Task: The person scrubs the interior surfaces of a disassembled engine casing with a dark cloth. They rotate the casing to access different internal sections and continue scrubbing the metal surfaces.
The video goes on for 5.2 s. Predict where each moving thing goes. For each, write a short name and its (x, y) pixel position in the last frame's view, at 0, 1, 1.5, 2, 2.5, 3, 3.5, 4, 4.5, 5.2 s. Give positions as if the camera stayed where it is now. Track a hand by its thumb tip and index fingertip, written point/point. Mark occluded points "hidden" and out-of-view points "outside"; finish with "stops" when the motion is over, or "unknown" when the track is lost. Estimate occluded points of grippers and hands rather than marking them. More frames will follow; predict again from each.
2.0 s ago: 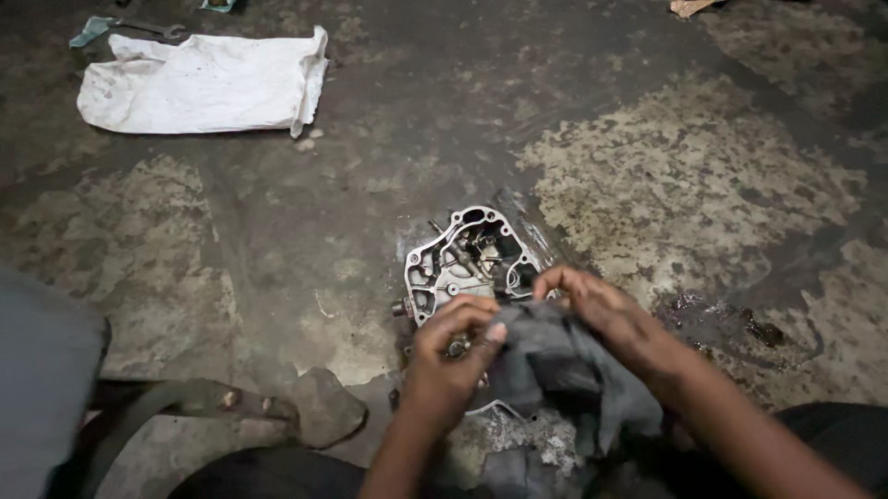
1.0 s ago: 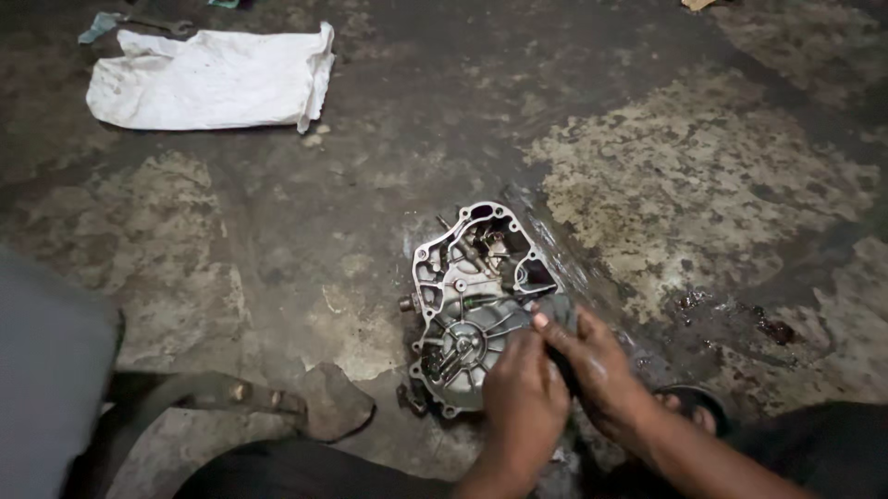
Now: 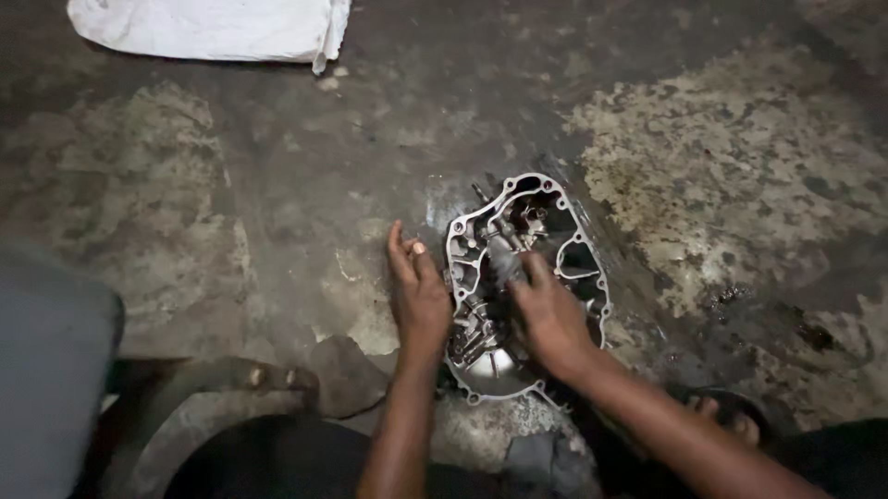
silver metal engine casing: (523, 288) (525, 280) (520, 278) (521, 270) (521, 274) (518, 276) (520, 291) (508, 281) (515, 293) (509, 320)
dark gray cloth: (508, 274) (504, 270) (497, 276) (487, 296) (503, 266) (503, 264) (479, 283) (467, 300) (484, 304) (478, 396)
left hand: (419, 249)/(397, 223) (420, 247)/(411, 225) (417, 248)/(413, 230) (420, 248)/(421, 230) (420, 250)/(423, 234) (421, 251)/(423, 234) (415, 253)/(426, 234) (423, 255)/(440, 234) stops
right hand: (518, 295)/(516, 275) (529, 301)/(503, 272) (522, 313)/(500, 282) (510, 339)/(484, 290) (514, 305)/(507, 270) (515, 310)/(512, 276) (514, 317)/(485, 285) (490, 326)/(469, 318) (507, 357)/(488, 315) (512, 424)/(490, 408)

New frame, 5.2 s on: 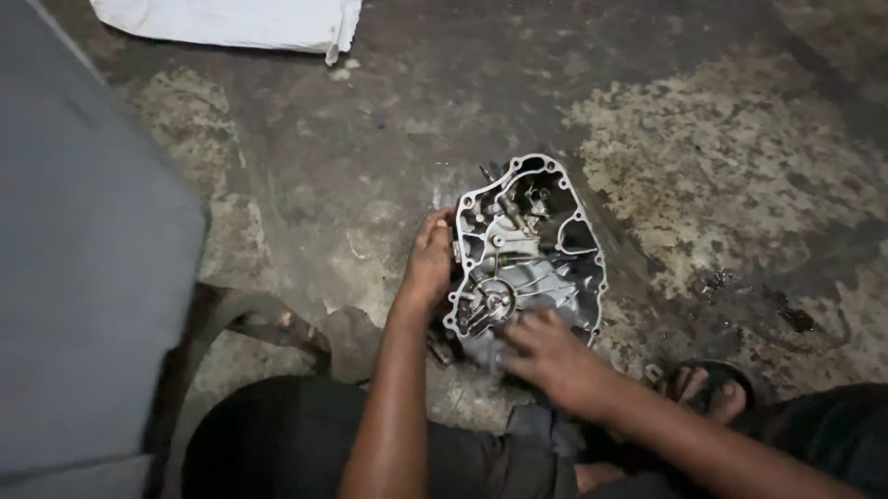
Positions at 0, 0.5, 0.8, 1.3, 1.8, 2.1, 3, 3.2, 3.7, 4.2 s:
dark gray cloth: (490, 349) (544, 375) (510, 368) (521, 358) (560, 379) (560, 397) (608, 362) (498, 326) (584, 348) (494, 343)
right hand: (521, 373)/(500, 360) (562, 401)/(546, 377) (542, 406)/(517, 376) (523, 397)/(524, 376) (554, 363)/(541, 348) (513, 340)/(501, 336) (532, 363)/(531, 358) (508, 350)/(491, 329) (516, 359)/(505, 344) (518, 362)/(499, 349)

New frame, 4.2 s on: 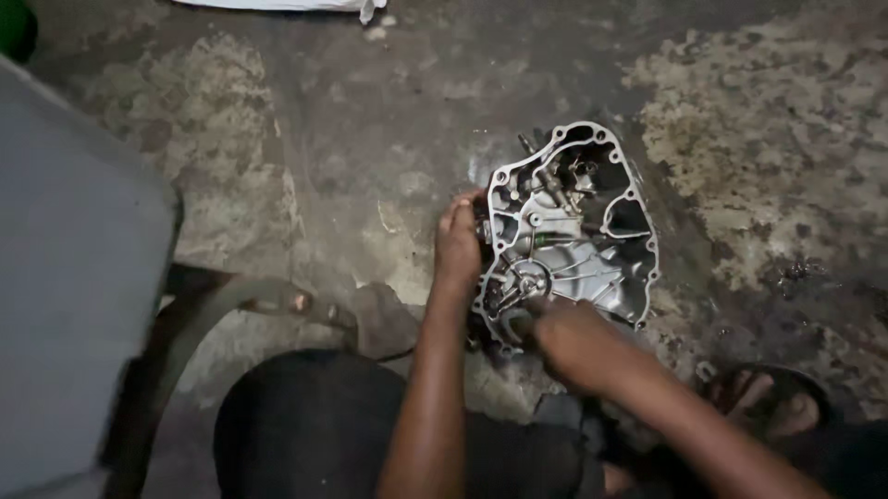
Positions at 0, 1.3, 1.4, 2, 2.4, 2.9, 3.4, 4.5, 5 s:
silver metal engine casing: (566, 240) (571, 231) (575, 233) (570, 229) (576, 228) (570, 231) (578, 226) stops
dark gray cloth: (524, 322) (564, 312) (563, 310) (614, 297) (616, 357) (621, 357) (632, 354) (589, 347) (529, 297)
left hand: (466, 197)/(487, 191) (510, 185)/(502, 178) (510, 187)/(499, 178) (507, 183)/(494, 178) (509, 182)/(484, 177) (482, 171)/(487, 173) (287, 163)/(363, 116) (397, 353)/(455, 300) (455, 283)/(468, 278)
right hand: (550, 344)/(531, 329) (584, 335)/(557, 321) (582, 331)/(557, 319) (636, 309)/(599, 289) (582, 323)/(568, 311) (574, 312)/(579, 314) (584, 322)/(572, 313) (568, 319)/(558, 299) (536, 319)/(526, 304)

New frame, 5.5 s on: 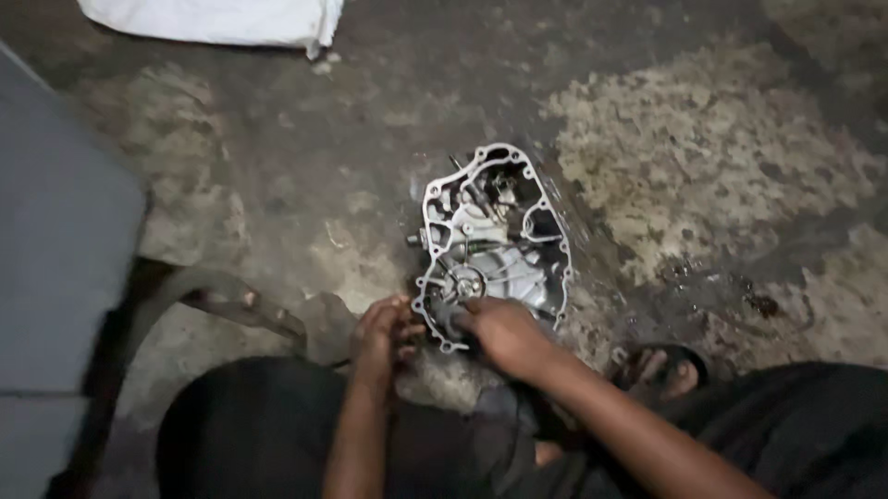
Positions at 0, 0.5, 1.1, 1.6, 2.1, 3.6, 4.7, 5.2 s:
dark gray cloth: (455, 320) (451, 318) (452, 331) (449, 324) (446, 320) (501, 335) (659, 283) (624, 260)
left hand: (395, 310)/(405, 303) (392, 308)/(402, 302) (393, 306)/(400, 301) (392, 305)/(401, 301) (393, 302)/(399, 298) (399, 303)/(397, 303) (498, 301)/(520, 282) (703, 243)/(699, 187)
right hand: (470, 333)/(459, 323) (484, 343)/(451, 308) (479, 362)/(451, 335) (481, 348)/(454, 322) (471, 346)/(450, 319) (509, 286)/(502, 293) (746, 228)/(782, 138) (628, 194)/(661, 179)

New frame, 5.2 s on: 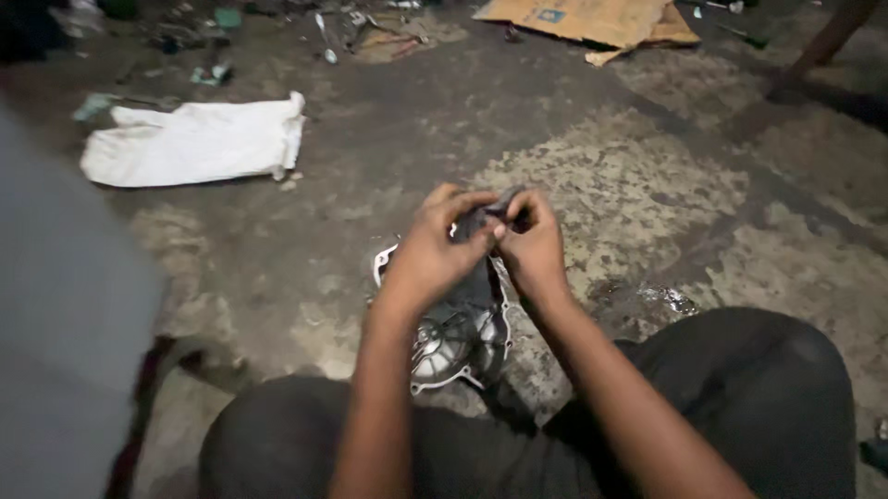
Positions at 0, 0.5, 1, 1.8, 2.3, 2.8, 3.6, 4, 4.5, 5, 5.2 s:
silver metal engine casing: (447, 316) (447, 316) (447, 316) (441, 301) (417, 288) (416, 283) (442, 284) (438, 291) (440, 296) stops
dark gray cloth: (480, 256) (482, 214) (479, 205) (572, 209) (567, 222) (475, 273) (526, 248) (467, 265) (510, 263) (531, 261) (493, 269)
left hand: (495, 229)/(490, 198) (474, 215)/(494, 188) (490, 241)/(515, 211) (412, 273)/(395, 257) (393, 253)/(353, 246) (397, 262)/(366, 235) (437, 259)/(391, 231) (424, 259)/(394, 236) (416, 263)/(391, 243) stops
right hand: (487, 217)/(506, 203) (481, 221)/(494, 201) (521, 208)/(485, 222) (587, 187)/(574, 183) (576, 205)/(563, 216) (461, 272)/(470, 273) (563, 221)/(548, 221) (484, 285)/(477, 262) (511, 252)/(507, 249) (552, 240)/(548, 246) (501, 263)/(500, 252)

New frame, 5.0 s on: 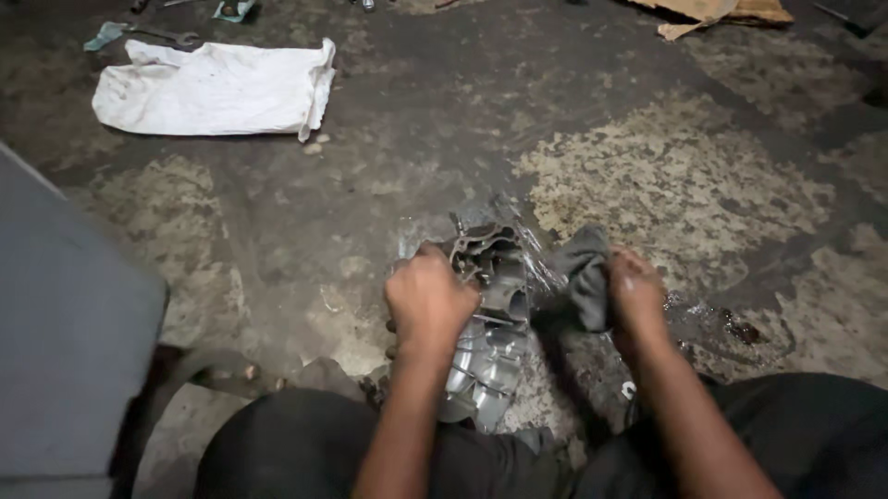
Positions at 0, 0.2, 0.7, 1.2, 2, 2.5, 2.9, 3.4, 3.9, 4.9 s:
silver metal engine casing: (479, 319) (478, 320) (479, 315) (474, 330) (509, 255) (506, 258) (517, 278) (518, 277) (526, 272) (497, 265)
dark gray cloth: (583, 280) (540, 287) (511, 304) (555, 362) (554, 293) (547, 279) (539, 314) (520, 291) (522, 309) (522, 290)
left hand: (459, 279)/(432, 264) (454, 282)/(430, 263) (456, 282)/(436, 261) (463, 287)/(430, 268) (496, 284)/(465, 231) (497, 297)/(470, 255) (504, 331)/(469, 285) (511, 333)/(492, 285) (508, 321)/(488, 280) (496, 287)/(454, 262)
right hand: (611, 260)/(605, 264) (551, 282)/(549, 267) (517, 323)/(509, 297) (557, 342)/(526, 320) (586, 275)/(585, 275) (571, 272)/(567, 247) (553, 277)/(561, 255) (546, 247)/(567, 233) (551, 266)/(554, 255) (557, 273)/(554, 256)

